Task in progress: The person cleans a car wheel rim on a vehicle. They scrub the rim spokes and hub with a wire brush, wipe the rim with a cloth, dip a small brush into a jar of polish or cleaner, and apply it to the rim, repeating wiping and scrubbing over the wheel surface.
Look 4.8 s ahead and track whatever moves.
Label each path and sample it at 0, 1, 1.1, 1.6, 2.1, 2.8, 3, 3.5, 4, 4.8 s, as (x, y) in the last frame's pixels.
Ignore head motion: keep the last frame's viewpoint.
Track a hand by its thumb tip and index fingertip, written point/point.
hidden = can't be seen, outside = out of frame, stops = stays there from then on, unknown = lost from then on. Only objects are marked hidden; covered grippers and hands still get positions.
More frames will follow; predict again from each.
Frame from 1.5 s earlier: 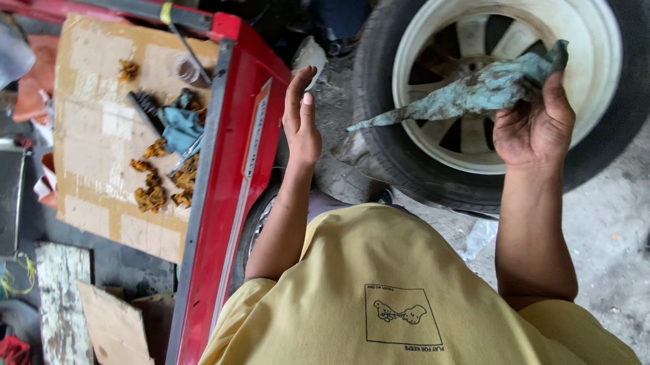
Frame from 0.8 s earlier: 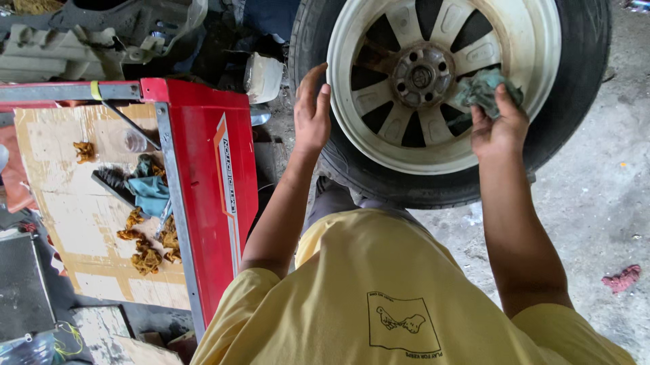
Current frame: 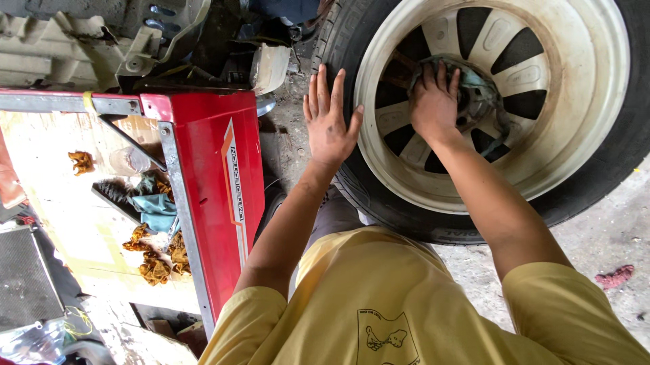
dirty grey-green cloth: (471, 89) (459, 79) (457, 77) (460, 78) (464, 82) (440, 72) (450, 82) (431, 107) (429, 104) (436, 116)
left hand: (361, 108)/(338, 71) (362, 115)/(340, 77) (364, 114)/(341, 76) (362, 115)/(340, 77) (362, 109)/(341, 71) (365, 108)/(342, 70) (361, 107)/(341, 68) (357, 97)/(336, 60) stops
right hand: (410, 88)/(419, 66) (398, 97)/(398, 61) (392, 95)/(395, 55) (400, 93)/(395, 59) (410, 102)/(407, 64) (382, 100)/(387, 59) (415, 76)/(409, 64) (432, 140)/(422, 132) (432, 96)/(444, 93) (452, 122)/(447, 125)

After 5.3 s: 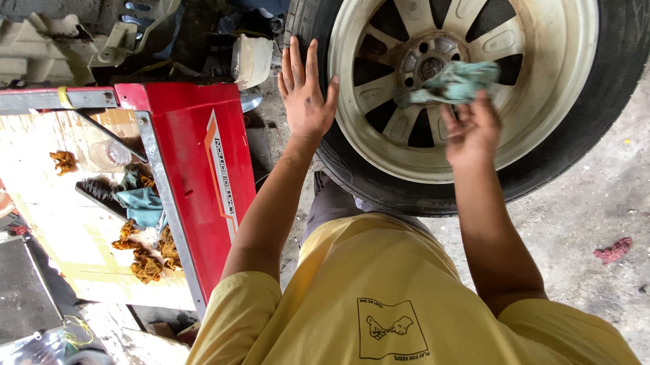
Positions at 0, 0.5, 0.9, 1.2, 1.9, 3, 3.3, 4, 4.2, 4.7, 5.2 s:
dirty grey-green cloth: (457, 83) (551, 77) (541, 66) (480, 79) (440, 71) (408, 79) (401, 76) (404, 78) (397, 77) (396, 53) (381, 56)
left hand: (334, 79)/(311, 42) (335, 83)/(313, 44) (335, 84)/(313, 46) (334, 83)/(311, 45) (334, 79)/(317, 43) (342, 88)/(322, 50) stops
right hand: (482, 93)/(471, 93) (595, 93)/(572, 57) (610, 89)/(595, 40) (513, 77)/(502, 56) (424, 82)/(420, 79) (379, 99)/(377, 84) (358, 89)/(362, 72) (387, 96)/(383, 73) (363, 97)/(363, 81) (378, 82)/(380, 58) (364, 85)/(354, 67)

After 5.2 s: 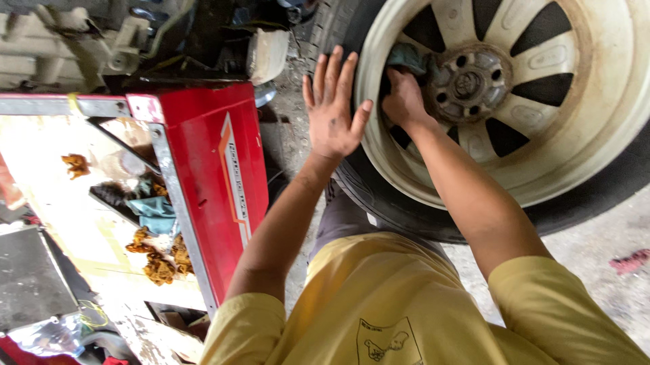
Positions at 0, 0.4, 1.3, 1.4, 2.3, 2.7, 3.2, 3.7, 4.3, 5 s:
dirty grey-green cloth: (408, 59) (412, 73) (403, 60) (402, 65) (473, 119) (476, 142) (494, 128) (490, 128) (459, 122) (434, 67)
left hand: (369, 100)/(349, 56) (370, 101)/(349, 57) (367, 96)/(346, 52) (366, 91)/(345, 50) (362, 74)/(343, 34) (361, 71)/(344, 31) (363, 76)/(345, 35) (366, 82)/(349, 40) (373, 86)/(355, 45) (376, 94)/(357, 51)
right hand: (387, 89)/(378, 69) (391, 111)/(397, 85) (379, 92)/(377, 64) (378, 89)/(377, 65) (489, 129)/(487, 124) (500, 137)/(493, 127) (513, 132)/(503, 124) (499, 112)/(500, 121) (460, 114)/(462, 109) (422, 103)/(422, 68)

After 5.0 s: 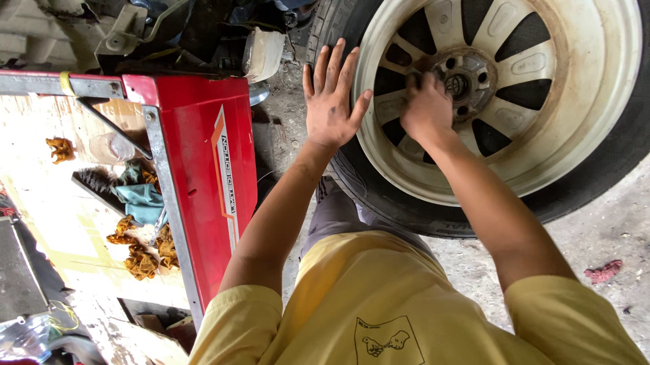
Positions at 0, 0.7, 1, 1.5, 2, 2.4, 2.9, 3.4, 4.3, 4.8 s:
dirty grey-green cloth: (425, 73) (443, 105) (433, 76) (432, 85) (417, 51) (431, 110) (427, 109) (417, 103) (408, 56) (460, 97)
left hand: (369, 91)/(353, 49) (370, 101)/(354, 58) (371, 98)/(355, 56) (367, 93)/(350, 51) (367, 93)/(350, 52) (369, 96)/(351, 53) (364, 97)/(348, 55) (361, 96)/(345, 54) (354, 90)/(336, 51) (354, 61)/(339, 24)
right hand: (412, 106)/(413, 73) (397, 104)/(399, 80) (403, 102)/(406, 91) (387, 101)/(391, 81) (401, 84)/(416, 48) (375, 74)/(385, 42) (379, 81)/(381, 40) (370, 59)/(399, 25) (398, 64)/(406, 64) (453, 108)/(474, 63)

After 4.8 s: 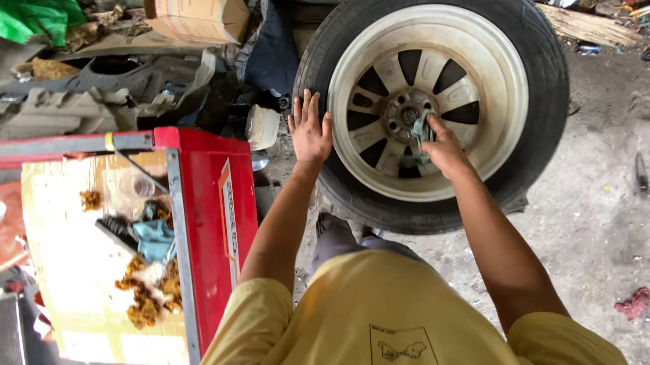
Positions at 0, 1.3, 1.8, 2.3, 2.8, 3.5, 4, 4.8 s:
dirty grey-green cloth: (420, 132) (425, 145) (446, 157) (406, 162) (365, 152) (166, 207) (138, 215) (138, 215)
small metal-handled brush: (170, 253) (170, 253) (170, 253) (170, 253) (170, 253) (170, 253) (183, 257) (124, 207)
left hand: (330, 112)/(316, 89) (344, 164)/(331, 140) (350, 162)/(338, 139) (333, 158)/(329, 138) (258, 201)/(256, 181) (159, 296)/(155, 278) (160, 289)/(159, 271) (157, 298)/(153, 284)
right hand: (417, 141)/(425, 106) (432, 138)/(437, 135) (447, 139)/(464, 120) (420, 119)/(417, 143) (380, 105)/(379, 118) (182, 173)/(171, 169) (210, 220)/(205, 216) (188, 171)/(180, 169)

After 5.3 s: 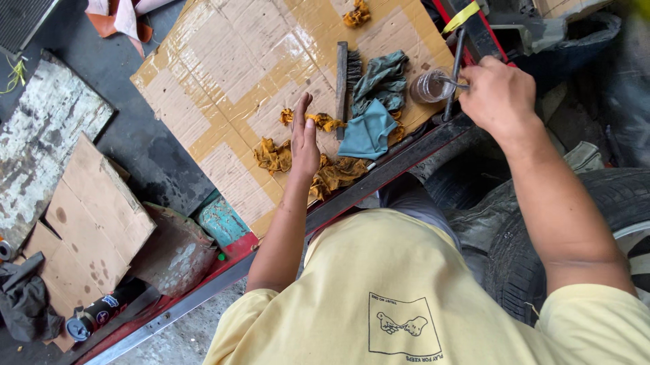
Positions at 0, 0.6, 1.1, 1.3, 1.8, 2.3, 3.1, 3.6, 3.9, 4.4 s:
small metal-handled brush: (454, 83) (457, 78) (464, 81) (466, 84) (481, 88) (483, 89) (535, 209) (593, 312) (607, 328) (608, 301)
left hand: (312, 119)/(305, 95) (321, 126)/(315, 103) (319, 129)/(313, 105) (322, 129)/(315, 104) (321, 132)/(315, 110) (319, 138)/(314, 115) (370, 143)/(375, 116) (458, 175)/(468, 147) (481, 197)/(491, 170) (530, 201)/(540, 178)
right hand: (468, 88)/(466, 74) (459, 77)/(459, 74) (472, 80)/(473, 74) (471, 85)/(473, 77) (490, 86)/(494, 81) (501, 86)/(502, 84) (525, 204)/(531, 201) (581, 302)/(579, 299) (586, 302)/(588, 301) (586, 278)/(581, 271)

